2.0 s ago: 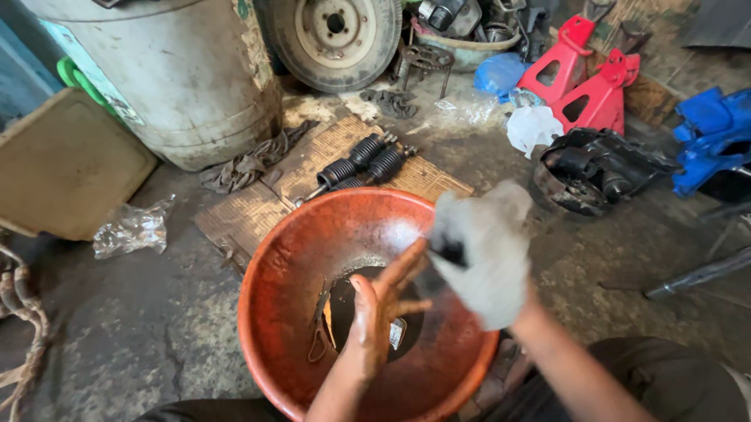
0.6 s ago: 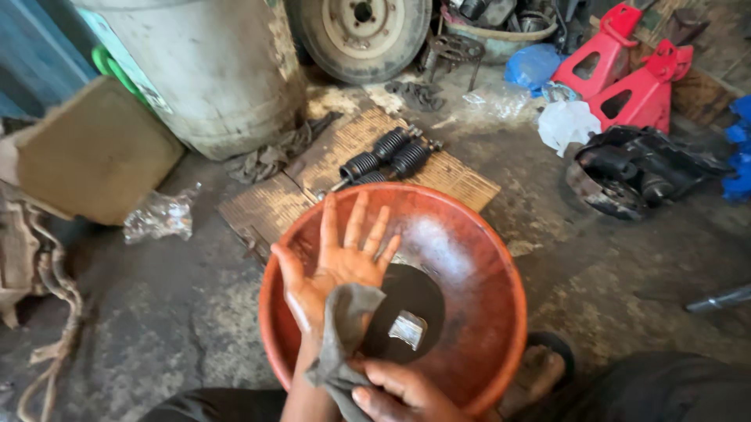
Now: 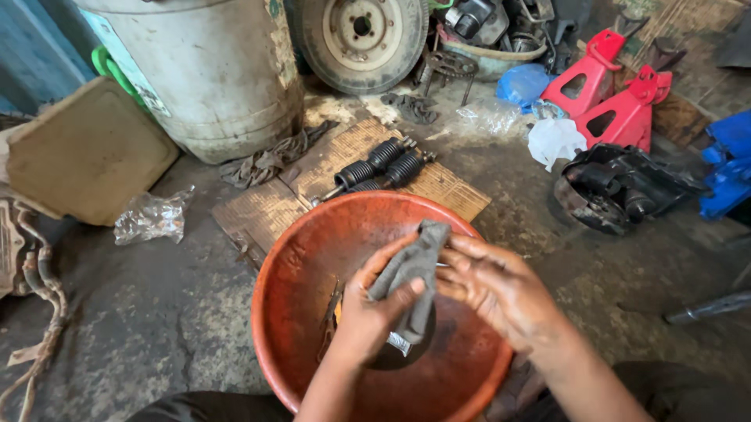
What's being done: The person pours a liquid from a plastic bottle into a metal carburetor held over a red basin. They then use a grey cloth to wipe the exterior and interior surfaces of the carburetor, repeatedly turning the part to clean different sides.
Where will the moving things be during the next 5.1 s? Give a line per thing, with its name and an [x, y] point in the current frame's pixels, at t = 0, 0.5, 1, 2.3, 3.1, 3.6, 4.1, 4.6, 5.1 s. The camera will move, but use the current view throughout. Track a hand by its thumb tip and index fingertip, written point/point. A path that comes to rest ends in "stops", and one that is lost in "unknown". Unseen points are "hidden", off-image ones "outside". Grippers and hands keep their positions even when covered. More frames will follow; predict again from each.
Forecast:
grey cloth: [413, 275] [439, 266] [478, 246] [400, 289] [364, 308] [386, 304] [391, 266] [407, 316] [434, 260]
round metal carburetor cover: hidden hidden outside [402, 243] [386, 269] [362, 265] [377, 274] [361, 261] [450, 298]
left hand: [421, 289]/[412, 243] [431, 311]/[429, 275] outside [341, 264]/[379, 261] [326, 269]/[363, 277] [305, 275]/[342, 266] [315, 273]/[347, 259] [306, 265]/[331, 245] [395, 335]/[396, 332]
right hand: [465, 265]/[442, 237] [451, 277]/[436, 236] [472, 241]/[482, 212] [430, 298]/[425, 280] [403, 334]/[371, 306] [407, 320]/[376, 288] [424, 301]/[411, 270] [413, 328]/[412, 306] [475, 279]/[446, 259]

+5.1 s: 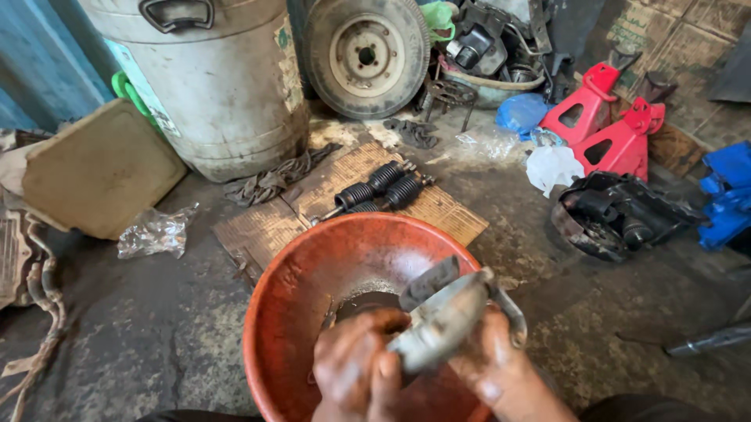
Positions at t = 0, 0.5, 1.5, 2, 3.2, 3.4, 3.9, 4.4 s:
grey cloth: [429, 284] [461, 269] [489, 268] [412, 303] [402, 347] [397, 344] [412, 334] [425, 314]
round metal carburetor cover: [444, 322] [442, 340] [419, 319] [420, 319] [398, 326] [395, 326] [407, 325] [422, 330]
left hand: [384, 358]/[387, 356] [419, 384]/[385, 353] [374, 294]/[394, 280] [393, 303]/[390, 284] [371, 310]/[366, 301] [370, 309]/[367, 297] [380, 309]/[380, 301] [392, 317]/[391, 302]
right hand: [470, 304]/[442, 282] [505, 288]/[471, 263] [517, 256]/[501, 251] [405, 327]/[402, 307] [386, 331]/[382, 323] [388, 340]/[391, 330] [403, 332]/[396, 316] [410, 302]/[416, 293]

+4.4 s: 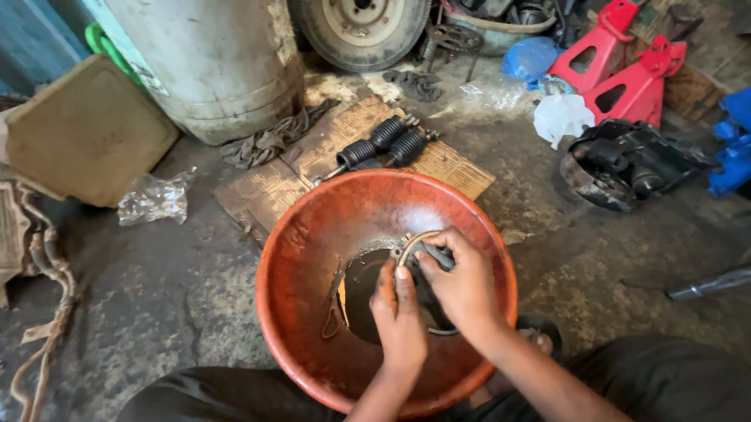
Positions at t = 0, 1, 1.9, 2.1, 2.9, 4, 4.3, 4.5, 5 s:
grey cloth: [434, 267] [504, 193] [461, 233] [470, 231] [411, 297] [411, 286] [402, 302] [397, 316] [454, 243]
round metal carburetor cover: [432, 282] [398, 267] [396, 271] [404, 275] [387, 267] [385, 264] [372, 260] [369, 260] [380, 262]
left hand: [402, 271]/[400, 258] [341, 250]/[366, 241] [340, 250]/[361, 237] [349, 246]/[370, 236] [353, 253]/[353, 239] [347, 252]/[346, 237] [329, 255]/[326, 235] [321, 253]/[318, 234] [334, 251]/[334, 235]
right hand: [419, 256]/[424, 247] [540, 228]/[542, 167] [450, 255]/[460, 235] [466, 243]/[475, 228] [419, 301]/[415, 293] [439, 318]/[430, 312] [426, 322]/[409, 316] [428, 323]/[413, 323] [465, 274]/[473, 202]

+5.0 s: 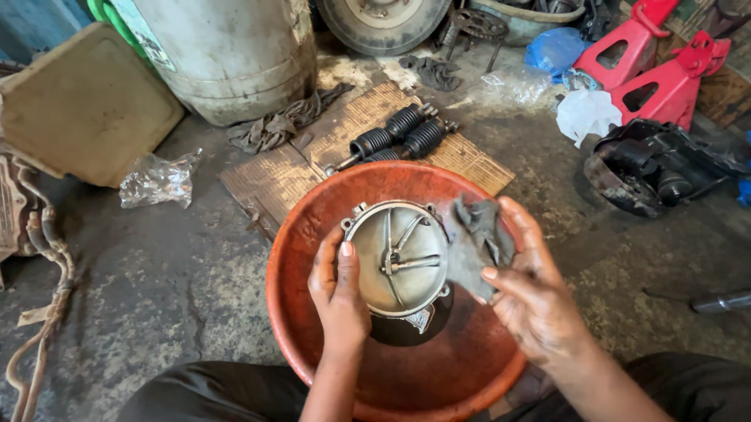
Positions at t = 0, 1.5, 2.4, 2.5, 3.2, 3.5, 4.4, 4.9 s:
grey cloth: [479, 244] [410, 407] [395, 410] [401, 405] [455, 380] [449, 382] [467, 348] [442, 331]
round metal carburetor cover: [395, 259] [398, 260] [400, 258] [399, 259] [443, 279] [437, 275] [452, 280] [430, 272]
left hand: [348, 246]/[348, 228] [351, 244]/[353, 228] [351, 242]/[352, 229] [352, 242]/[352, 228] [403, 257]/[401, 240] [392, 256]/[391, 238] [416, 263]/[410, 240] [386, 263]/[382, 246]
right hand: [490, 277]/[501, 201] [431, 410]/[402, 385] [422, 382]/[416, 378] [424, 374]/[420, 370] [440, 287]/[447, 275] [437, 299]/[436, 279] [457, 285]/[463, 274] [440, 309]/[431, 272]

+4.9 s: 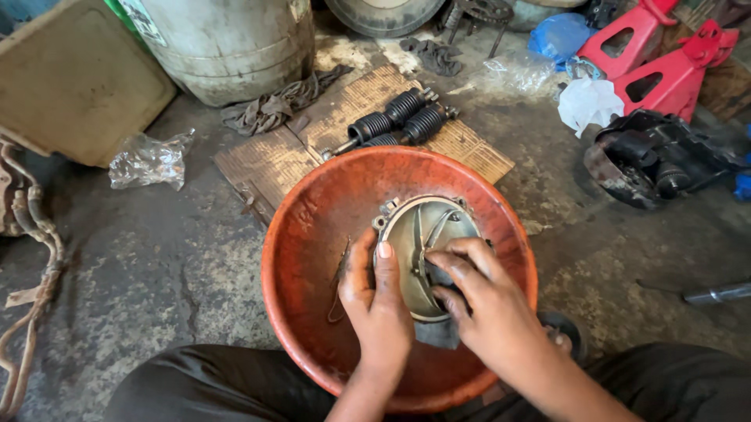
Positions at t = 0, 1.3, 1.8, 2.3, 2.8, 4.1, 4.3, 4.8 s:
grey cloth: [439, 316] [435, 304] [443, 312] [451, 301] [452, 296] [442, 312] [443, 318] [451, 307]
round metal carburetor cover: [428, 258] [434, 255] [438, 259] stops
left hand: [384, 249]/[380, 231] [397, 258]/[388, 231] [403, 255]/[391, 231] [413, 258]/[402, 230] [408, 258]/[398, 231] stops
right hand: [437, 295]/[430, 258] [437, 261]/[443, 257] [439, 267]/[442, 264] [448, 267]/[452, 268] [447, 265]/[448, 264] [445, 269]/[450, 269] [446, 267]/[448, 266] [445, 270]/[447, 258]

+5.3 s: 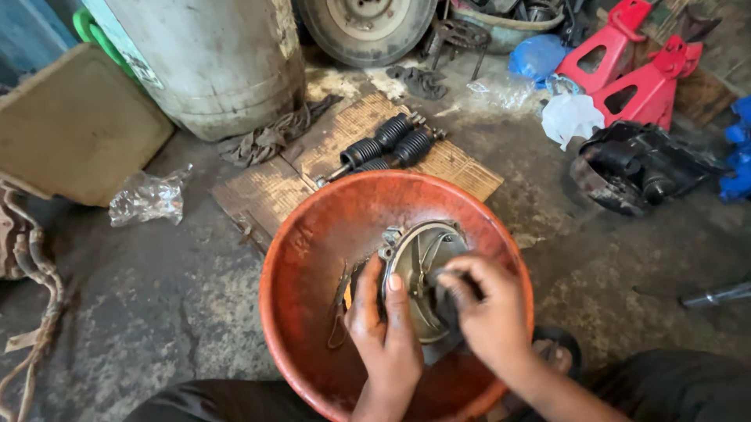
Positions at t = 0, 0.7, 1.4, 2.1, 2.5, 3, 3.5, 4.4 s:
grey cloth: [448, 311] [467, 307] [485, 314] [455, 288] [446, 316] [448, 322] [407, 312] [439, 323]
round metal carburetor cover: [428, 281] [441, 293] [445, 290] [426, 282] [423, 285] [446, 301] [421, 297] [442, 305]
left hand: [392, 282]/[383, 258] [401, 280]/[397, 257] [410, 279]/[402, 255] [375, 267]/[376, 247] [367, 264]/[375, 252] [414, 277]/[407, 258] [386, 271]/[382, 254] [409, 278]/[405, 258]
right hand: [446, 282]/[451, 273] [471, 273]/[467, 255] [487, 265]/[488, 257] [459, 306]/[448, 281] [454, 301]/[449, 285] [448, 297]/[444, 280] [430, 343]/[421, 323] [445, 317]/[438, 301]

